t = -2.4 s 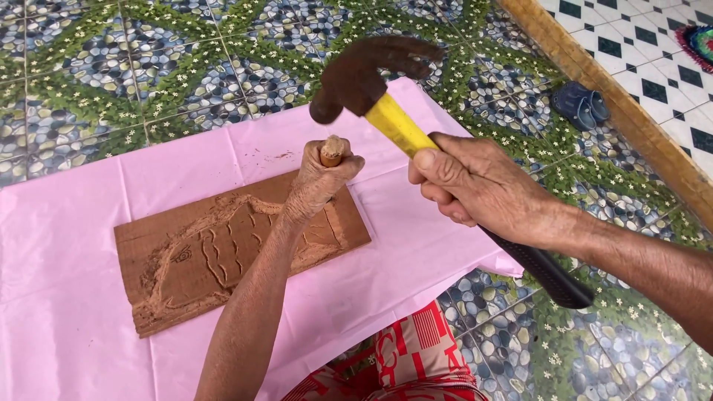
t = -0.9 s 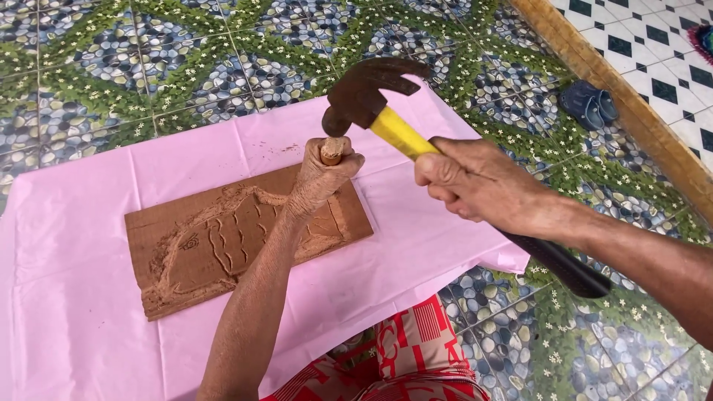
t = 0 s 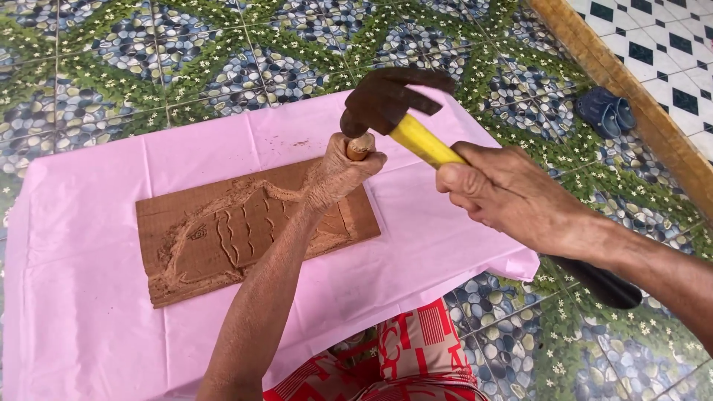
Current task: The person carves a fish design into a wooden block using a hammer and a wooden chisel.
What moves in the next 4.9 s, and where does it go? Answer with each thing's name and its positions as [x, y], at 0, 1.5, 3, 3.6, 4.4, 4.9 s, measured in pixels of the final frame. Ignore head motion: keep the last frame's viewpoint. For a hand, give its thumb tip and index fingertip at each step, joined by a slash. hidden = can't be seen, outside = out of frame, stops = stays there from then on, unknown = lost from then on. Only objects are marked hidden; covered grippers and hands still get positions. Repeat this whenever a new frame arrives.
claw hammer with yellow and black handle: [448, 162] [470, 230] [511, 192] [532, 151] [469, 169] [508, 231]
wooden-handled chisel: [353, 158] [366, 180] [369, 164] [360, 163] [348, 159] [387, 217]
left hand: [378, 161]/[371, 165] [394, 190]/[397, 170] [393, 172]/[379, 175] [385, 168]/[369, 173] [376, 162]/[364, 167] [427, 216]/[403, 233]
right hand: [454, 169]/[448, 196] [471, 247]/[449, 246] [513, 214]/[483, 222] [532, 164]/[495, 169] [472, 173]/[454, 189] [510, 242]/[484, 244]

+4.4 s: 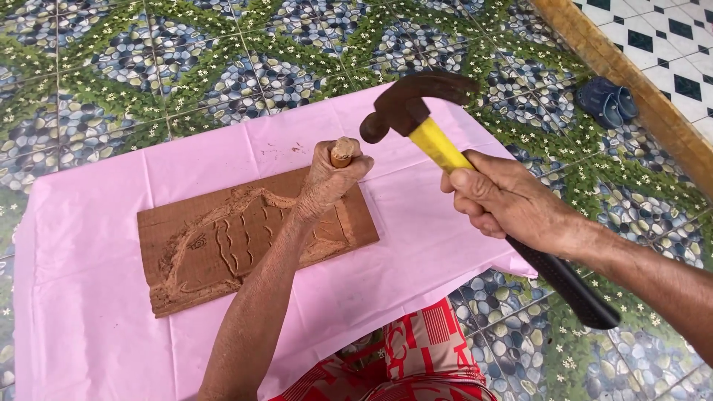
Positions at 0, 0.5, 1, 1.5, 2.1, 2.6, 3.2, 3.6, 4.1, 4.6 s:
claw hammer with yellow and black handle: [459, 169] [500, 231] [506, 264] [473, 281] [443, 269] [443, 269] [445, 269] [479, 230] [443, 176] [441, 189]
wooden-handled chisel: [339, 163] [382, 219] [381, 221] [234, 206] [221, 226] [323, 180] [330, 179] [340, 182] [338, 177] [346, 180]
left hand: [367, 165]/[355, 170] [422, 217]/[398, 235] [414, 218]/[399, 234] [288, 181]/[267, 170] [257, 210]/[244, 187] [360, 169]/[336, 184] [366, 168]/[340, 183] [369, 175]/[357, 184] [366, 176]/[359, 178] [376, 178]/[363, 189]
right hand: [461, 174]/[445, 189] [502, 242]/[477, 244] [503, 271]/[482, 267] [461, 288]/[455, 277] [431, 276]/[430, 273] [430, 278]/[431, 275] [432, 278]/[432, 275] [480, 243]/[453, 234] [456, 196]/[423, 197] [440, 198]/[423, 211]

